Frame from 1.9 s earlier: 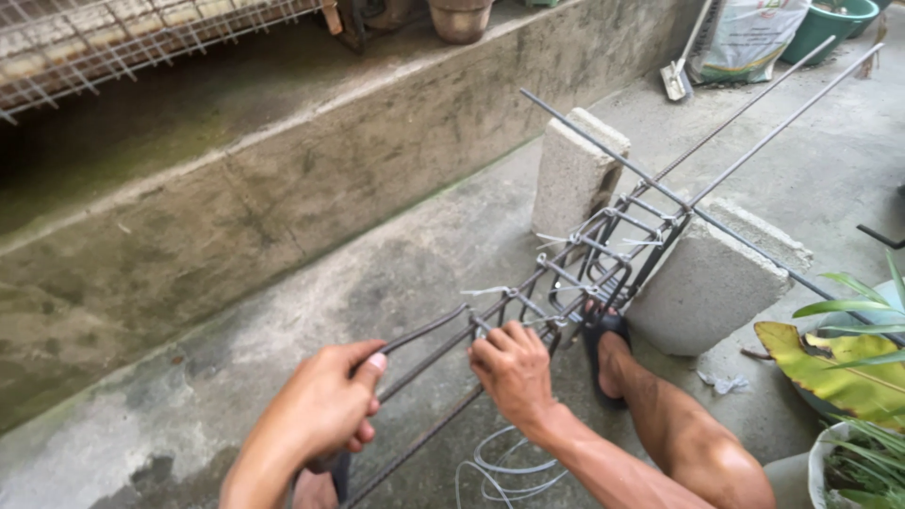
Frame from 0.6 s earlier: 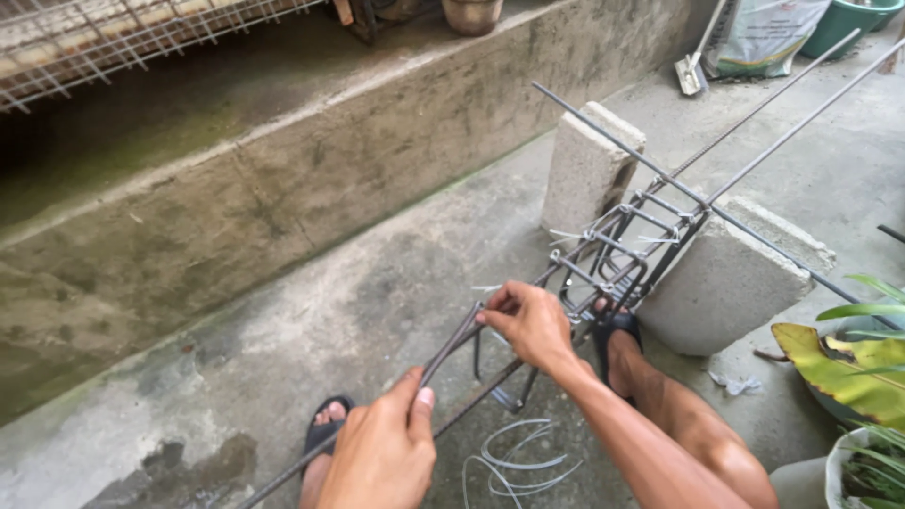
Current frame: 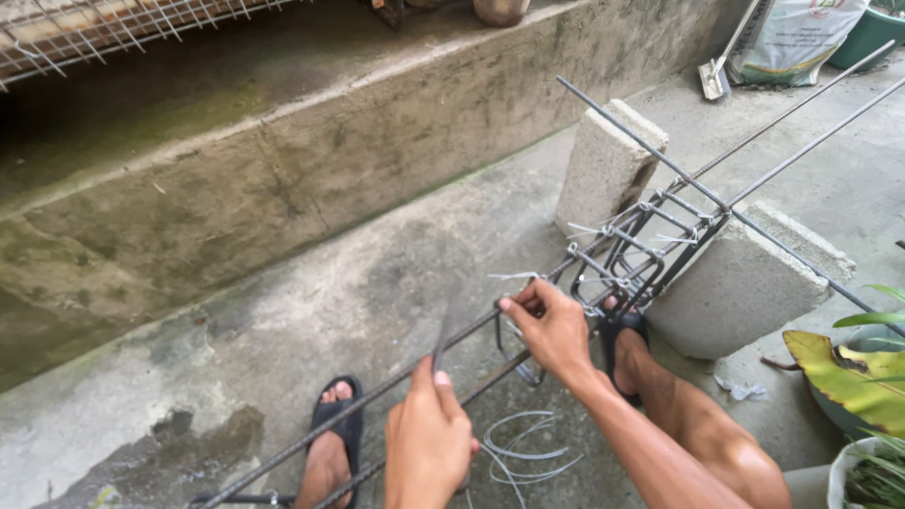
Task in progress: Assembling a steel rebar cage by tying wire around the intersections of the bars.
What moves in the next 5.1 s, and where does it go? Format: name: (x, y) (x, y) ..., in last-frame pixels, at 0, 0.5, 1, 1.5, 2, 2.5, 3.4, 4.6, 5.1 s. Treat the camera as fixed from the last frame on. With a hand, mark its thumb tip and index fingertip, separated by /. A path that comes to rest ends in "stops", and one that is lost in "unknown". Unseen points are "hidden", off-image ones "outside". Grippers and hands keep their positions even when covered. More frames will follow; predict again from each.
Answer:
bent rebar tying hook: (437, 356) (460, 366) (442, 368) (456, 366) (460, 364) (456, 368) (397, 296) (473, 398) (520, 409)
left hand: (443, 388)/(450, 371) (456, 392)/(455, 373) (432, 398)/(428, 372) (446, 400)/(447, 372) (450, 402)/(449, 374) (448, 401)/(447, 372) (385, 302)/(361, 313) (474, 409)/(498, 429) (527, 418)/(557, 426)
right hand: (508, 307)/(520, 311) (515, 323)/(519, 315) (509, 339)/(511, 334) (501, 333)/(504, 325) (508, 320)/(511, 313) (513, 300)/(513, 291) (508, 297)/(502, 294) (504, 299)/(505, 294) (515, 314)/(498, 293)

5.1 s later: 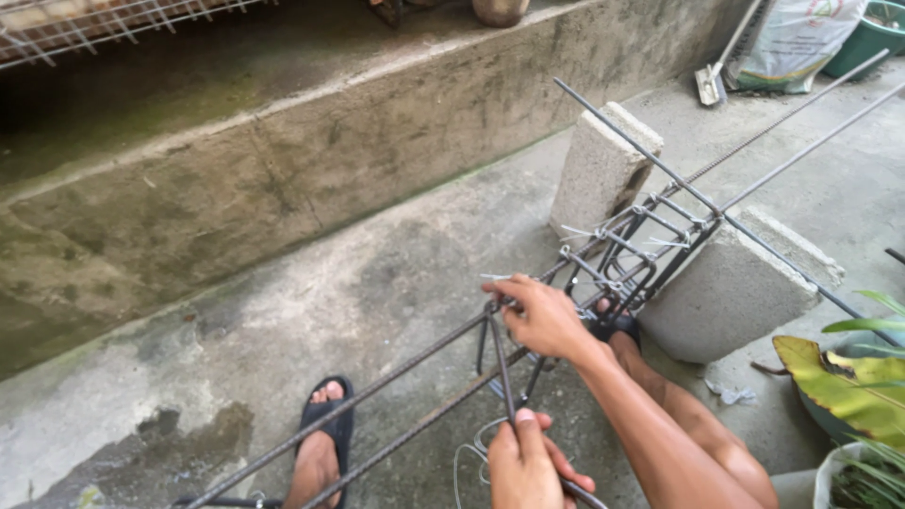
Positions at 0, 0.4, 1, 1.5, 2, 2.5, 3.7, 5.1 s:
bent rebar tying hook: (511, 406) (497, 403) (494, 411) (494, 391) (503, 389) (456, 356) (399, 341) (414, 315)
short piece of tie wire: (492, 305) (488, 305) (487, 301) (489, 302) (487, 302) (487, 303) (487, 303) (471, 296)
left hand: (517, 415)/(547, 422) (502, 407)/(530, 413) (542, 474)/(533, 452) (550, 481)/(521, 446) (590, 493)/(571, 463) (503, 361)/(489, 363) (311, 314)/(368, 262) (398, 315)/(395, 283)
right hand: (505, 311)/(488, 290) (473, 325)/(481, 284) (481, 317)/(482, 286) (482, 315)/(483, 290) (481, 318)/(482, 294) (480, 323)/(480, 291) (483, 321)/(482, 279) (491, 318)/(475, 290)

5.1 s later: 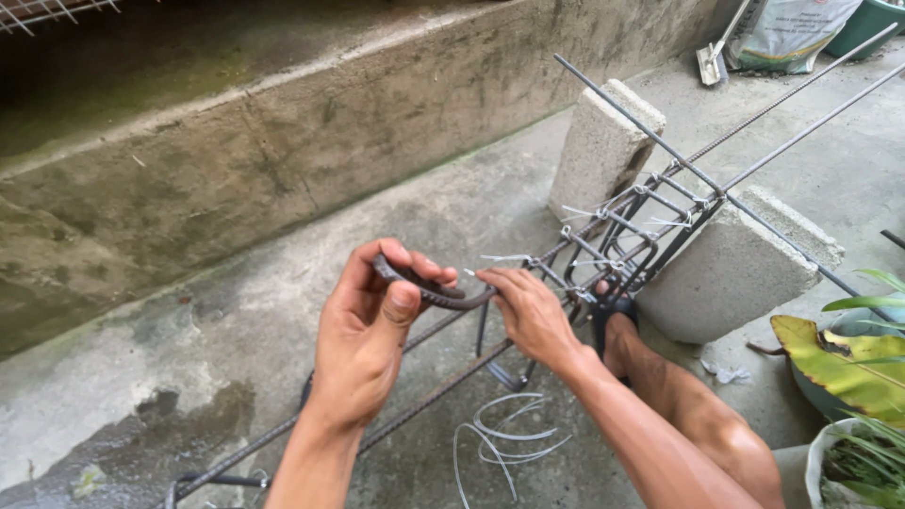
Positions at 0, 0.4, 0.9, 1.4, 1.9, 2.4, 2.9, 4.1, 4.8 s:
bent rebar tying hook: (427, 293) (428, 287) (437, 294) (451, 307) (456, 307) (446, 299) (442, 300) (435, 365) (472, 372)
short piece of tie wire: (478, 279) (481, 287) (490, 282) (508, 285) (513, 288) (517, 292) (516, 293) (523, 285) (523, 285)
left hand: (411, 293)/(407, 260) (402, 285)/(401, 257) (413, 294)/(407, 264) (448, 313)/(439, 282) (464, 319)/(451, 287) (459, 309)/(439, 279) (455, 310)/(435, 281) (385, 332)/(403, 271) (412, 348)/(424, 303)
right hand: (498, 301)/(482, 273) (497, 301)/(482, 281) (513, 275)/(502, 269) (495, 278)/(496, 278) (483, 282)/(493, 278) (499, 274)/(497, 281) (494, 275)/(494, 281) (492, 341)/(484, 361) (532, 332)/(529, 344)

